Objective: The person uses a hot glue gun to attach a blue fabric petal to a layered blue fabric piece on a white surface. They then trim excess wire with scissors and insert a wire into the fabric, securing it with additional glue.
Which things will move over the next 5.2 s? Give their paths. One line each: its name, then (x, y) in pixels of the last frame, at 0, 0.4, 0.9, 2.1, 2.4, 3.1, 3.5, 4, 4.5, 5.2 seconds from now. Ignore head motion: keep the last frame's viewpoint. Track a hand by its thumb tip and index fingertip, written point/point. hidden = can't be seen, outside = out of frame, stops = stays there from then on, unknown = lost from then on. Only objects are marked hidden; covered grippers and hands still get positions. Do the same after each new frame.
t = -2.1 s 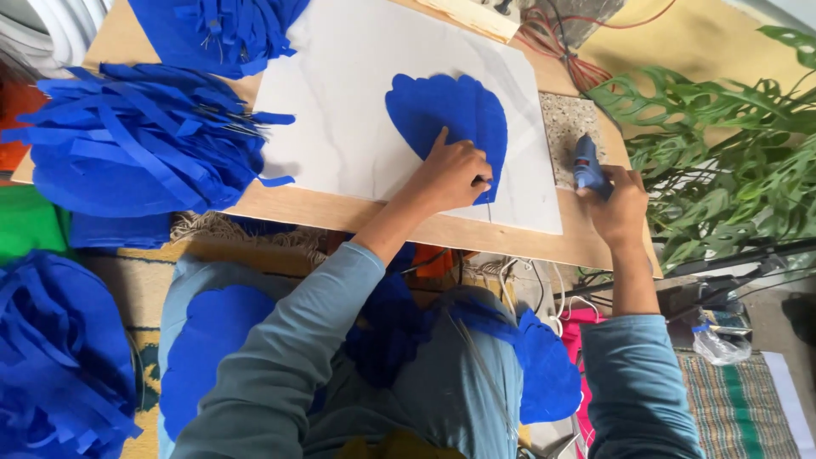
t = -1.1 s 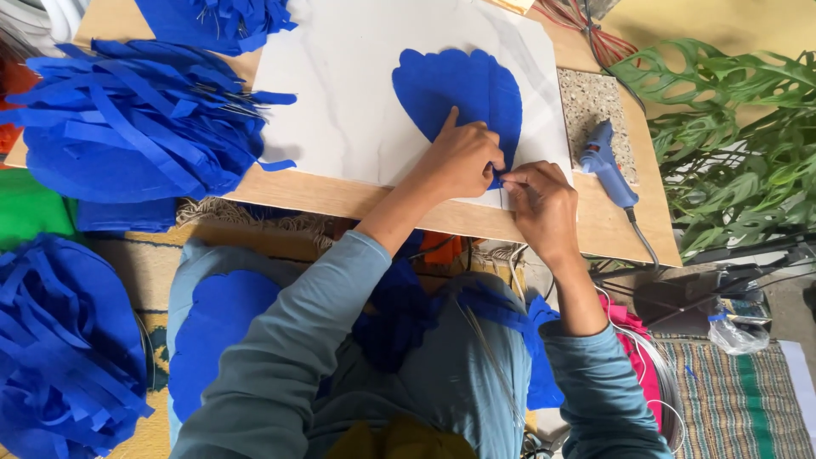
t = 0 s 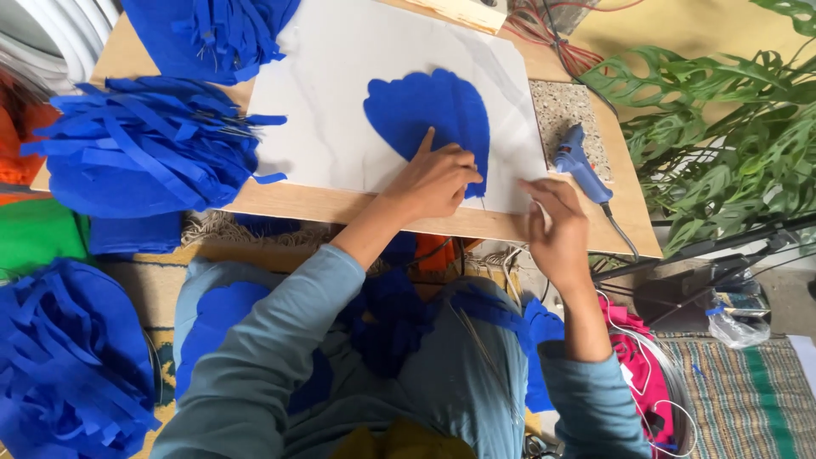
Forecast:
blue scalloped fabric petal with wire: (430, 117) (431, 135) (428, 143) (524, 262) (511, 261) (502, 273) (521, 242) (514, 255) (512, 281) (440, 343)
left hand: (459, 186)/(475, 181) (457, 226)/(472, 218) (454, 231)/(469, 212) (566, 229)/(576, 208) (541, 211)/(540, 215) (545, 234)/(548, 230) (535, 234)/(545, 231) (542, 251)/(557, 242) (531, 282)/(539, 272) (449, 308)/(444, 295)
right hand: (535, 209)/(517, 188) (540, 254)/(536, 236) (513, 255)/(511, 237) (586, 196)/(597, 204) (566, 206)/(571, 209) (572, 214)/(570, 213) (565, 225)/(561, 233) (563, 238)/(559, 240) (617, 349)/(616, 341) outside

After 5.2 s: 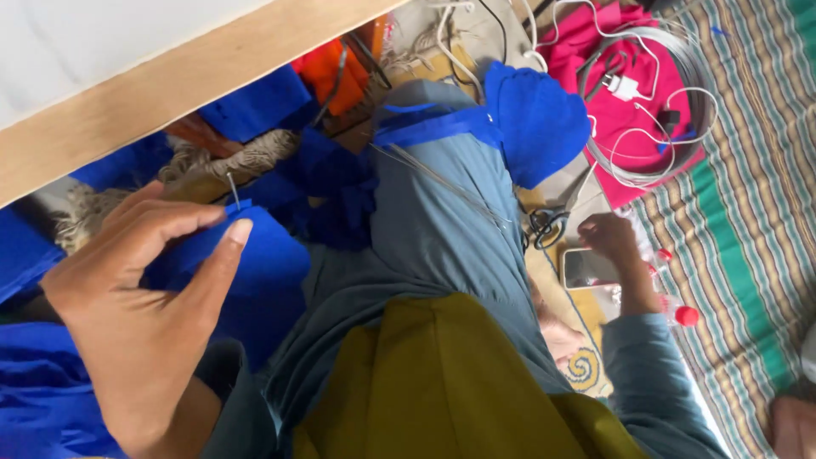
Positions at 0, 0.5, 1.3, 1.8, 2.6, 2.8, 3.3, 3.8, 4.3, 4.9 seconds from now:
blue scalloped fabric petal with wire: (249, 280) (271, 262) (293, 329) (295, 314) (292, 346) (295, 344) (294, 341) (301, 345) (309, 341) (312, 337)
left hand: (241, 224)/(209, 215) (286, 232)/(270, 219) (310, 284)/(305, 274) (315, 284)/(309, 271) (303, 286)/(290, 268) (310, 286)/(297, 269) (311, 286)/(300, 272) (326, 297)/(286, 242) (329, 300)/(294, 233) (333, 303)/(290, 219)
right hand: (587, 241)/(581, 230) (522, 247)/(527, 230) (489, 302)/(461, 258) (478, 310)/(439, 266) (495, 292)/(461, 260) (494, 295)/(458, 257) (492, 290)/(459, 260) (498, 287)/(462, 245) (491, 274)/(459, 249) (488, 286)/(459, 254)

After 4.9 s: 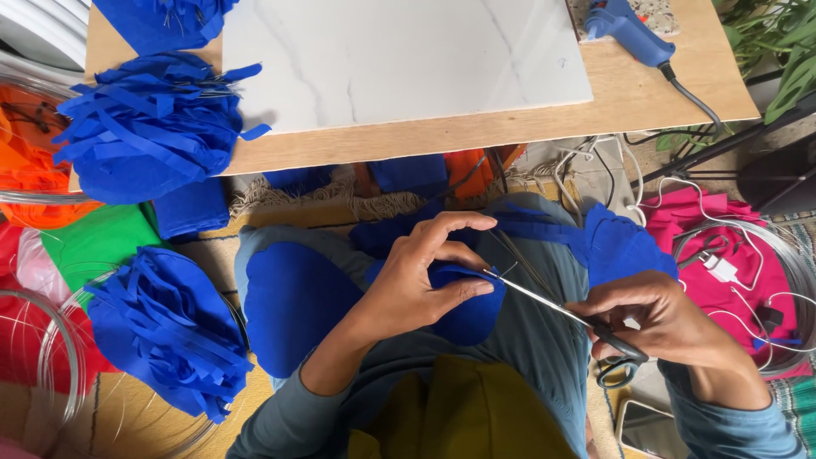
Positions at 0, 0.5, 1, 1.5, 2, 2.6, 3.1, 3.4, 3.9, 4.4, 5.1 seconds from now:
blue scalloped fabric petal with wire: (467, 309) (467, 292) (471, 292) (476, 295) (480, 305) (484, 307) (487, 315) (491, 315) (487, 319) (483, 323) (477, 326)
black-handled scissors: (576, 317) (579, 322) (576, 323) (578, 323) (576, 320) (579, 321) (590, 324) (595, 326) (589, 327) (586, 323) (581, 332)
left hand: (487, 293)/(490, 222) (488, 291)/(490, 221) (493, 298)/(503, 227) (494, 301)/(504, 229) (497, 301)/(504, 227) (505, 306)/(514, 234) (506, 305)/(520, 237) (510, 311)/(524, 242) (506, 308)/(522, 242) (501, 305)/(517, 242) (497, 316)/(519, 250)
right hand: (592, 351)/(573, 313) (592, 361)/(573, 321) (587, 368)/(565, 323) (590, 367)/(569, 324) (582, 360)/(566, 323) (586, 367)/(565, 323) (597, 368)/(572, 323) (597, 367)/(572, 327) (593, 367)/(573, 329) (591, 363)/(571, 323) (593, 369)/(567, 332)

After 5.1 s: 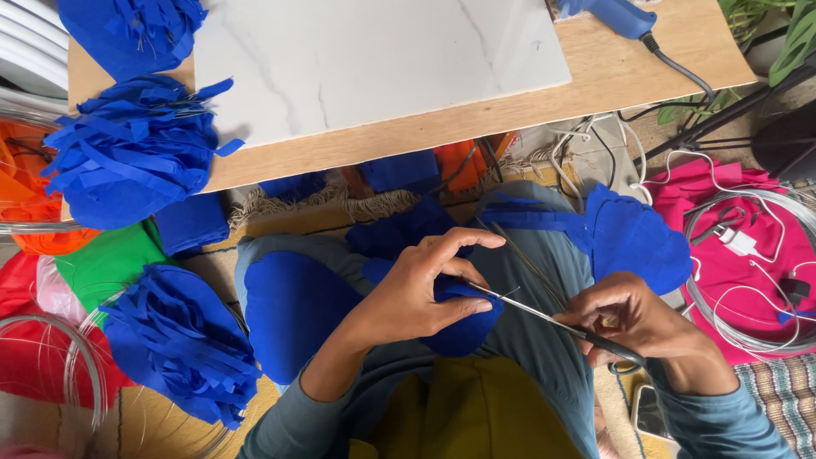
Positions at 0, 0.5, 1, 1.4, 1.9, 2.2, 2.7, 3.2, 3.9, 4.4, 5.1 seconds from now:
blue scalloped fabric petal with wire: (460, 324) (460, 326) (456, 315) (440, 328) (431, 288) (445, 291) (440, 308) (421, 332) (427, 268) (435, 275) (363, 112)
black-handled scissors: (565, 326) (562, 323) (612, 279) (738, 20) (679, 17) (668, 10) stops
left hand: (481, 313)/(499, 245) (483, 311)/(500, 243) (476, 301)/(480, 243) (457, 305)/(463, 246) (447, 280)/(442, 216) (462, 291)/(466, 219) (458, 296)/(463, 227) (453, 299)/(452, 231) (428, 241)/(431, 236) (425, 247)/(420, 209) (279, 125)/(277, 129)
right hand: (590, 362)/(563, 325) (582, 351)/(560, 322) (617, 316)/(610, 285) (724, 46)/(765, 20) (710, 30)/(717, 12) (517, 245)/(488, 225) (471, 283)/(465, 279) (485, 229)/(483, 230) (442, 241)/(435, 225) (442, 234)/(442, 234) (579, 36)/(607, 21)

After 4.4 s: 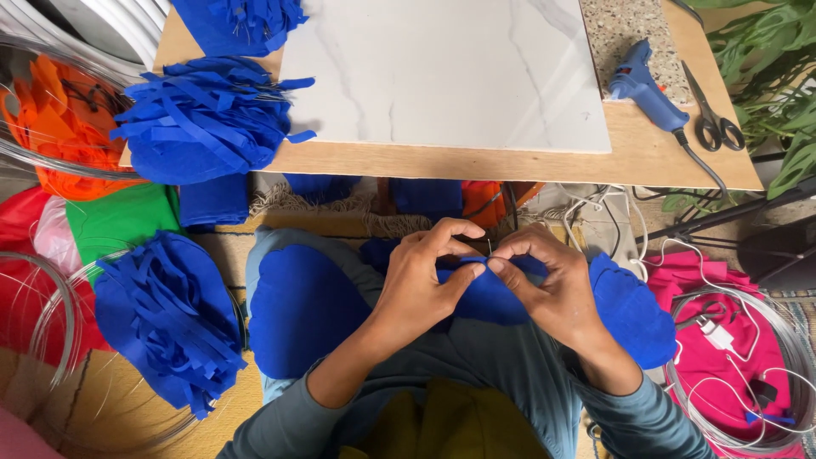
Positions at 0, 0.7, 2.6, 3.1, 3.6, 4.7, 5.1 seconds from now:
blue scalloped fabric petal with wire: (485, 293) (504, 137) (469, 70) (457, 79) stops
narrow blue fabric strip: hidden hidden hidden hidden hidden (536, 238) (587, 263)
left hand: (477, 266)/(482, 231) (408, 131)/(411, 135) (522, 87)/(505, 41) unknown
right hand: (492, 258)/(492, 258) (675, 117)/(707, 111) (591, 308)/(594, 282) (562, 310)/(566, 281) (663, 314)/(666, 303) (541, 245)/(542, 242) (604, 268)/(601, 260)

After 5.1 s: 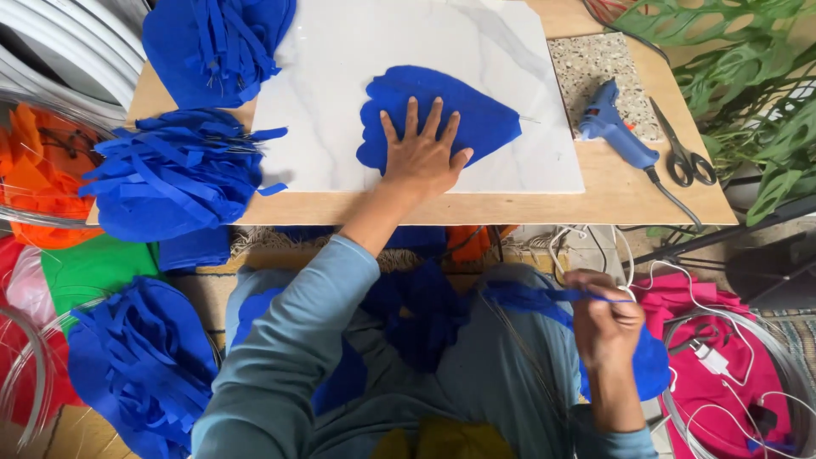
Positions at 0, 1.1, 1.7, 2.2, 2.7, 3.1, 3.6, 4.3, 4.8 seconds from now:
blue scalloped fabric petal with wire: (436, 121) (443, 111) (422, 118) (412, 121) (408, 119) (427, 155) stops
narrow blue fabric strip: (574, 296) (599, 237) (506, 131) (511, 149) (518, 173) stops
left hand: (467, 149)/(455, 117) (438, 146)/(453, 118) (429, 141)/(433, 111) (431, 137)/(435, 106) (433, 132)/(433, 94) (494, 281)/(527, 234) unknown
right hand: (590, 300)/(588, 291) (603, 223)/(601, 216) (503, 92)/(485, 82) (447, 126)/(445, 102) (454, 161)/(455, 117) (638, 291)/(633, 250) (600, 346)/(602, 317) (617, 285)/(612, 256) (536, 342)/(537, 337)

